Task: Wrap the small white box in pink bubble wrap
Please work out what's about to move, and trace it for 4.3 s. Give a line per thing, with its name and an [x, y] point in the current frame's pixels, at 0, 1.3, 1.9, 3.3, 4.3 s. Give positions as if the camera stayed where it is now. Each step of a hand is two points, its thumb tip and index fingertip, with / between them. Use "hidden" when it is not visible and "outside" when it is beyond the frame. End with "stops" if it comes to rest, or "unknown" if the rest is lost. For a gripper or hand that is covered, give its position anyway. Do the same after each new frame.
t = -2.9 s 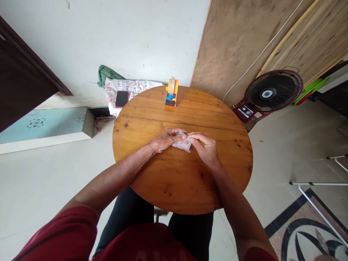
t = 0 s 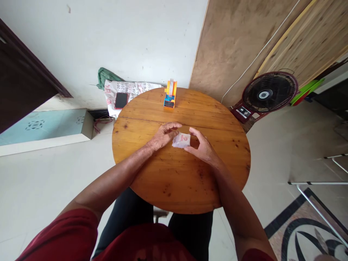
left hand: [180, 133]/[181, 128] [182, 137]/[185, 138] [170, 125]/[171, 124] [177, 139]/[179, 133] [177, 138]/[180, 136]
right hand: [186, 148]/[188, 128] [185, 147]/[186, 130] [196, 154]/[192, 133] [193, 148]/[192, 130] [188, 149]/[188, 133]

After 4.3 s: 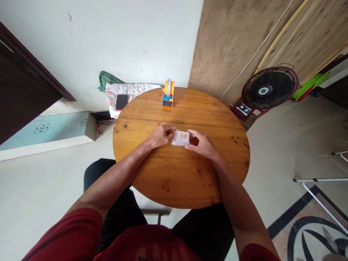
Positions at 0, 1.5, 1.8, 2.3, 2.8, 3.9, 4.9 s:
pink bubble wrap sheet: [181, 138] [180, 139] [181, 139] [181, 139] [182, 140] [186, 144] [178, 146]
left hand: [175, 136]/[178, 134] [176, 135]/[180, 136] [168, 131]/[172, 128] [178, 139]/[180, 126] [182, 143]/[184, 129] [181, 136]/[186, 128] [184, 144]/[189, 137]
right hand: [186, 147]/[186, 131] [184, 144]/[184, 135] [193, 143]/[190, 131] [188, 138]/[188, 133] [187, 136]/[185, 136] [210, 124]/[208, 127] [189, 137]/[184, 133]

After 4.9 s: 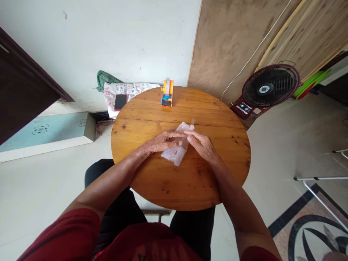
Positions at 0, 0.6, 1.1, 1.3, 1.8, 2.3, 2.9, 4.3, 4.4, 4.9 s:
pink bubble wrap sheet: [178, 146] [184, 139] [181, 141] [181, 142] [181, 143] [182, 137] [181, 133] [181, 132] [181, 132] [179, 142]
left hand: [183, 145]/[188, 137] [175, 129]/[174, 126] [180, 133]/[175, 132] [180, 134]/[176, 132] [184, 145]/[187, 140] [177, 131]/[172, 135] [166, 125]/[164, 119] [173, 135]/[173, 132] [175, 137]/[175, 133] [180, 172]/[177, 174]
right hand: [189, 137]/[184, 133] [197, 130]/[197, 128] [190, 135]/[188, 133] [190, 135]/[187, 132] [189, 135]/[186, 133] [197, 130]/[194, 130] [200, 128]/[198, 127] [198, 134]/[195, 133] stops

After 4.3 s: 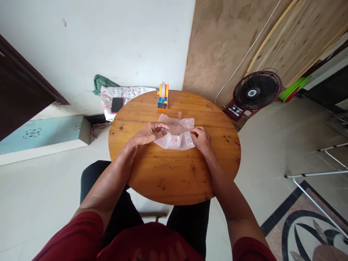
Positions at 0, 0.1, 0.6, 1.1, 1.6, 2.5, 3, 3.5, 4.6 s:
pink bubble wrap sheet: [176, 132] [176, 132] [174, 141] [172, 142] [173, 141] [172, 145] [172, 145] [172, 145] [168, 143]
left hand: [168, 134]/[169, 131] [170, 135]/[171, 132] [175, 168]/[172, 170] [178, 168]/[183, 167] [189, 161]/[192, 162] [174, 117]/[181, 124] [169, 115]/[178, 124] [177, 117]/[185, 128] [178, 115]/[191, 127]
right hand: [192, 134]/[189, 133] [192, 134]/[190, 133] [192, 134]/[190, 133] [193, 134]/[190, 133] [193, 134]/[190, 134] [193, 134]/[190, 134] [193, 134]/[190, 134] [193, 134]/[190, 133] [176, 142]/[172, 132]

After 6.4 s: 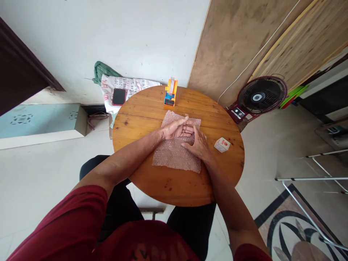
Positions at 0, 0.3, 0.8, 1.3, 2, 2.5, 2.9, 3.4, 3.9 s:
pink bubble wrap sheet: [177, 144] [177, 144] [180, 140] [181, 141] [180, 140] [181, 139] [181, 139] [181, 137] [177, 137]
left hand: [188, 115]/[195, 124] [191, 127]/[193, 126] [183, 148]/[182, 133] [184, 147]/[181, 132] [184, 148]/[181, 131] [184, 150]/[181, 132] stops
right hand: [182, 143]/[192, 125] [182, 141]/[190, 127] [187, 137]/[190, 127] [191, 136]/[195, 126] [189, 138]/[190, 129] [190, 138]/[192, 129] [192, 137]/[193, 130] [193, 138]/[192, 132] [219, 138]/[217, 129]

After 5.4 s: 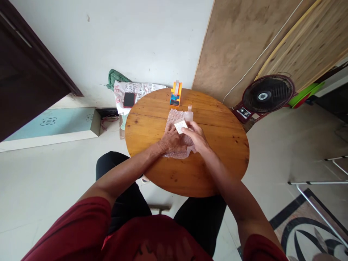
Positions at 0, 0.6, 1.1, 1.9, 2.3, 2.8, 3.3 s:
small white box with red logo: [181, 127] [192, 132] [188, 136] [186, 136] stops
right hand: [181, 129]/[183, 124] [191, 138]/[194, 129] [189, 142]/[190, 133] [189, 142]/[188, 130] [190, 141]/[190, 133] [194, 139]/[192, 134] [195, 138]/[194, 129]

